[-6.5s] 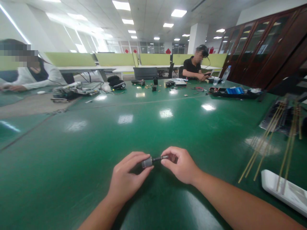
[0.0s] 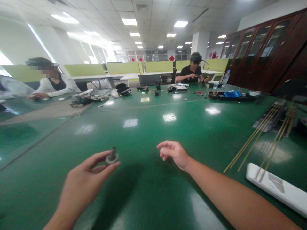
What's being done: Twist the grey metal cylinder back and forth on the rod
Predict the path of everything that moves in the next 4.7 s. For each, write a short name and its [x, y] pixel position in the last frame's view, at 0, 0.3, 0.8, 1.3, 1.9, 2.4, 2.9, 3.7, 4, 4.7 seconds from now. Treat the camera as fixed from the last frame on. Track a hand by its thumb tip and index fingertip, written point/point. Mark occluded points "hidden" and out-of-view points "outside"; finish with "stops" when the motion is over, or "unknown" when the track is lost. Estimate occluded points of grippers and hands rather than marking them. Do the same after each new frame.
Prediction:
grey metal cylinder with rod and spring: [113, 157] [144, 152] [148, 155] [150, 156] [150, 157] [150, 157] [150, 158] [149, 158] [149, 157] [148, 155]
left hand: [118, 161]/[111, 155] [148, 154]/[147, 146] [149, 159]/[148, 152] [150, 160]/[150, 153] [151, 161]/[151, 154] [151, 161]/[151, 154] [151, 161]/[151, 154] [151, 160]/[150, 153] [151, 161]/[150, 153] [149, 158]/[148, 151]
right hand: [160, 151]/[157, 149] [159, 156]/[157, 146] [156, 160]/[154, 150] [156, 160]/[154, 154] [155, 159]/[153, 157] [156, 159]/[154, 157] [156, 158]/[154, 157] [156, 158]/[155, 157] [156, 157]/[156, 158] [158, 154]/[157, 155]

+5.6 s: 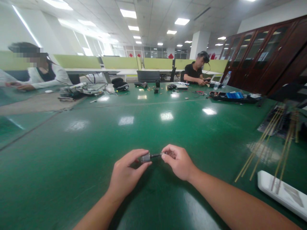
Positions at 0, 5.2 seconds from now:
grey metal cylinder with rod and spring: [147, 158] [114, 161]
left hand: [149, 162]/[148, 153] [117, 172]/[114, 159]
right hand: [162, 156]/[161, 157] [166, 150]/[162, 152]

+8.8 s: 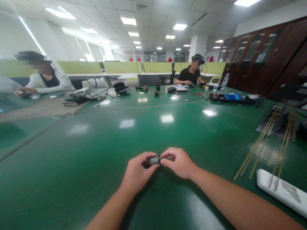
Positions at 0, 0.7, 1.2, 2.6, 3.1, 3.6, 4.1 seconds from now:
left hand: [156, 164]/[157, 157] [156, 164]/[156, 156] [156, 163]/[155, 155] [155, 161]/[154, 154] [154, 161]/[153, 153] stops
right hand: [161, 161]/[159, 160] [162, 160]/[160, 160] [162, 159]/[161, 159] [164, 158]/[163, 156] stops

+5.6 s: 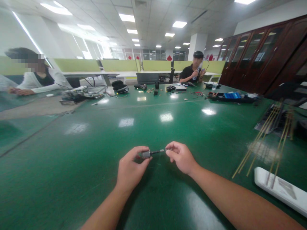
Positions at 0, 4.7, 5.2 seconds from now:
grey metal cylinder with rod and spring: [148, 154] [104, 170] [148, 153]
left hand: [149, 157]/[148, 151] [115, 174]/[107, 165] [149, 157]/[147, 149]
right hand: [166, 151]/[166, 151] [161, 149]/[157, 149] [157, 157]/[153, 145]

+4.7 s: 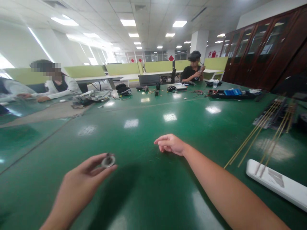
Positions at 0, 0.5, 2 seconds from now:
grey metal cylinder with rod and spring: [109, 160] [147, 148] [150, 151]
left hand: [117, 163]/[112, 156] [148, 151]/[147, 144] [151, 155]/[151, 149]
right hand: [158, 143]/[155, 144] [155, 151]/[152, 140] [154, 155]/[155, 153]

